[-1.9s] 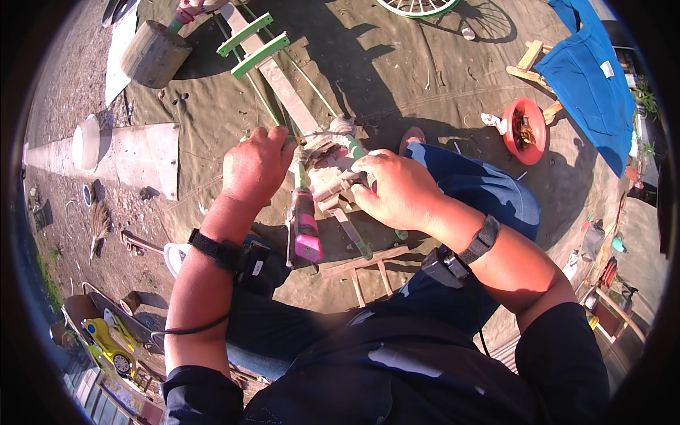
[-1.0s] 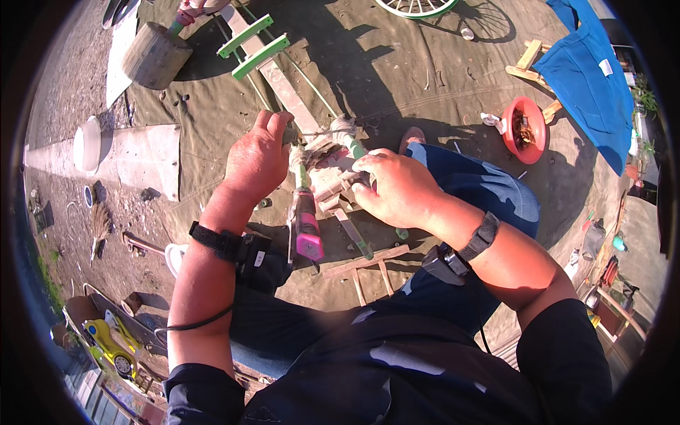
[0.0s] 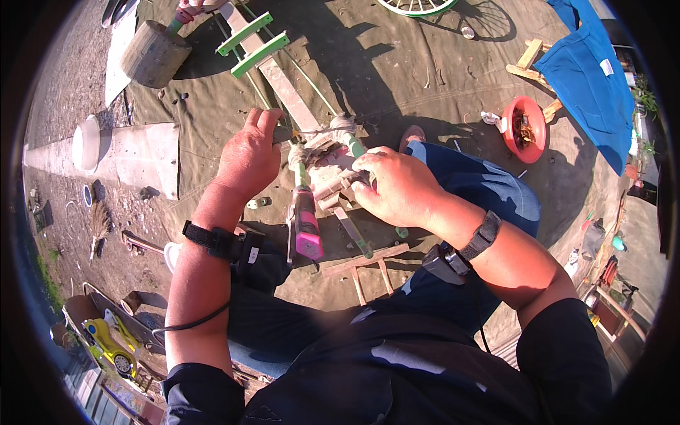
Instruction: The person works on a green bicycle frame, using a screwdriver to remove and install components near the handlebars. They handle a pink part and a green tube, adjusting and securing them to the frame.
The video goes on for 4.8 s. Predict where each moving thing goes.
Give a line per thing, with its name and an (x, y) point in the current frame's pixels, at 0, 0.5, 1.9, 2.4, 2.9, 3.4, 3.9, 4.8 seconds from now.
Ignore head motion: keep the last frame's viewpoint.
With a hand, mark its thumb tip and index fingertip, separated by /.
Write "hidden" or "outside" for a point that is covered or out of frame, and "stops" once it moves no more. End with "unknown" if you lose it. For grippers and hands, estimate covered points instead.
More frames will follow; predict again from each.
screwdriver with black and yellow handle: (289, 134) (289, 132) (277, 141) (280, 140) (281, 138) (279, 140) (280, 139) (286, 138)
left hand: (284, 140)/(275, 118) (277, 140)/(271, 117) (271, 143)/(256, 146) (274, 143)/(258, 146) (275, 145)/(258, 145) (273, 150)/(261, 140) (271, 155)/(263, 140) (274, 154)/(266, 134)
right hand: (361, 187)/(365, 168) (362, 188)/(365, 169) (337, 127)/(339, 129) (334, 128)/(338, 128) (332, 132)/(336, 131) (337, 136)/(339, 128) stops

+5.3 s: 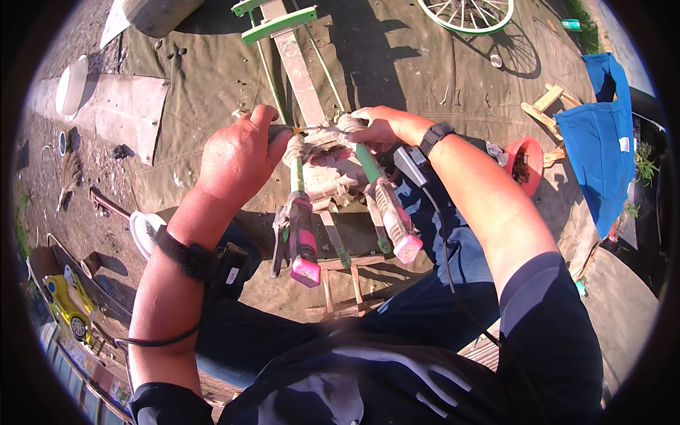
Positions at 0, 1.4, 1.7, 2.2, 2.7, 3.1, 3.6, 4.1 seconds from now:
green and pink tricycle frame: (316, 120) (309, 129) (309, 130) (307, 134) (311, 134) (313, 135) (309, 146) (308, 145)
screwdriver with black and yellow handle: (292, 131) (294, 133) (296, 132) (294, 132) (297, 132) (270, 138) (271, 196) (284, 206)
left hand: (274, 146)/(269, 119) (287, 144)/(282, 115) (287, 142)/(280, 118) (290, 134)/(267, 126) (292, 137)/(271, 126) (262, 145)/(245, 132) (291, 228)/(291, 217) (310, 226)/(318, 223)
right hand: (347, 142)/(346, 131) (400, 238)/(389, 204) (401, 236)/(390, 208) (400, 224)/(394, 204) (410, 217)/(393, 191) (398, 194)/(385, 170) (380, 177)/(382, 146) (379, 173)/(387, 144)

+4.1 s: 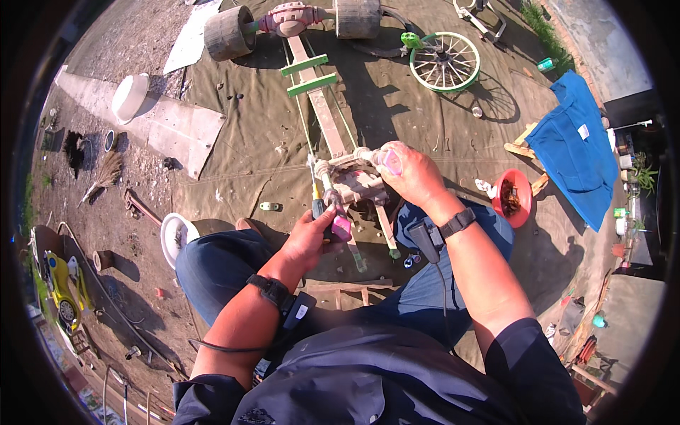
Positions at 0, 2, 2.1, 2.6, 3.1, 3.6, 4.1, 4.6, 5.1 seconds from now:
green and pink tricycle frame: (337, 151) (295, 69) (289, 65) (266, 53) (292, 89) (297, 95) (304, 86) (281, 57) (290, 76)
screwdriver with black and yellow handle: (316, 193) (215, 160) (212, 159) (182, 157) (267, 200) (272, 207) (279, 195) (208, 175) (244, 192)
left hand: (333, 209)/(339, 212) (248, 183)/(247, 168) (244, 180)/(251, 164) (210, 184)/(226, 153) (297, 234)/(284, 220) (298, 246)/(278, 230) (306, 231)/(291, 219) (235, 201)/(241, 202) (265, 208)/(260, 215)
right hand: (382, 169)/(387, 152) (388, 157)/(364, 144) (384, 150)/(358, 133) (369, 114)/(341, 109) (355, 200)/(338, 205) (346, 212)/(345, 222) (354, 201)/(349, 207) (359, 150)/(326, 157) (330, 181)/(328, 187)

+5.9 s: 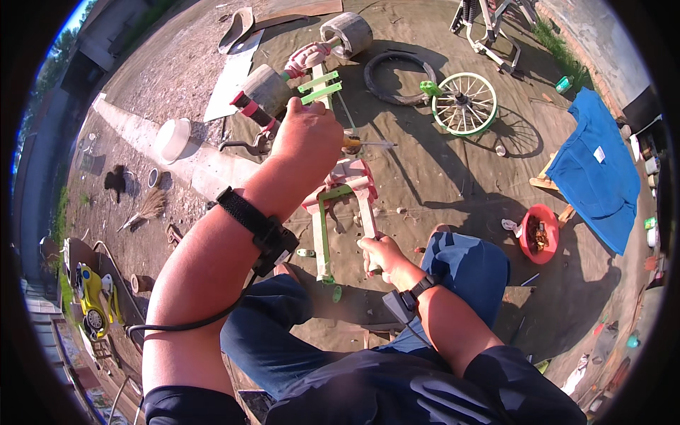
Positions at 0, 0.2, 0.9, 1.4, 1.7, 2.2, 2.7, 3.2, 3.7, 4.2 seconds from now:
green and pink tricycle frame: (335, 165) (341, 162) (310, 147) (302, 158) (305, 162) (310, 169) (320, 180) (328, 191) (325, 190) (323, 189)
screwdriver with black and yellow handle: (353, 143) (350, 144) (272, 213) (278, 245) (289, 252) (301, 265) (313, 271) (319, 273) (314, 274) (299, 264)
left hand: (320, 145)/(322, 140) (318, 148)/(324, 138) (257, 230)/(254, 204) (284, 270)/(263, 243) (293, 277)/(275, 255) (309, 283)/(303, 271) (319, 289)/(315, 279) (327, 292)/(326, 282) (322, 290)/(322, 281) (313, 278)/(306, 271)
right hand: (360, 241)/(364, 248) (362, 241)/(365, 248) (365, 249)/(372, 238) (379, 253)/(385, 241) (384, 254)/(393, 242) (393, 256)/(402, 246) (392, 264)/(404, 254) (389, 268)/(403, 263) (384, 262)/(396, 257) (370, 253)/(386, 241)

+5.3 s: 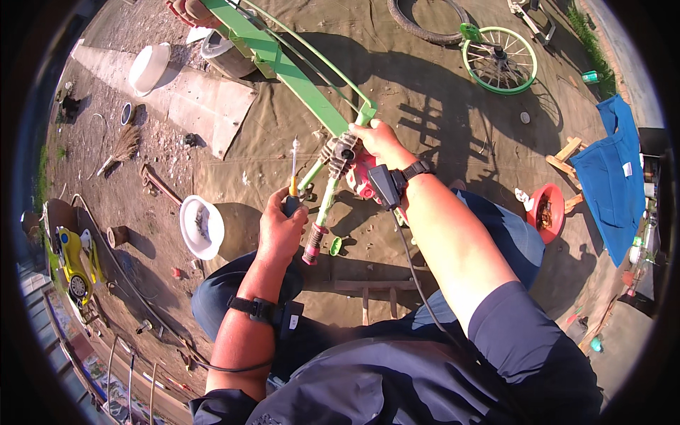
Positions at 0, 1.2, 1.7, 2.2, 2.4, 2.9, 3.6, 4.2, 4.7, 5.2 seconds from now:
screwdriver with black and yellow handle: (293, 187) (306, 191) stops
left hand: (305, 208)/(292, 191) (314, 215)/(301, 199) stops
right hand: (351, 125)/(355, 127) (356, 135)/(354, 136) (353, 150)/(353, 143) (351, 154)/(359, 136) (353, 153)/(363, 132) (356, 155)/(355, 151) (351, 171)/(352, 157) (350, 178)/(351, 153) (350, 176)/(350, 158) (340, 171)/(350, 159)

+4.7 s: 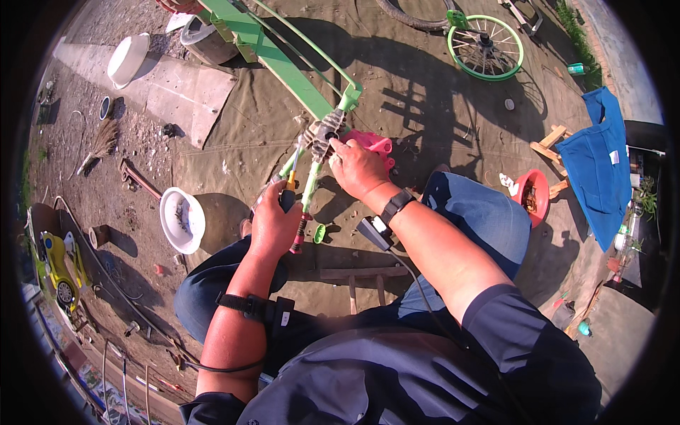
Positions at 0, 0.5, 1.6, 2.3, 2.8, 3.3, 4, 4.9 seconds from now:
right hand: (334, 160)/(333, 142) (324, 155)/(333, 143) (331, 147)/(333, 144) (329, 153)/(330, 145) (329, 150)/(333, 145) (341, 121)/(346, 134) (381, 86)/(387, 104) (409, 121)/(413, 108)

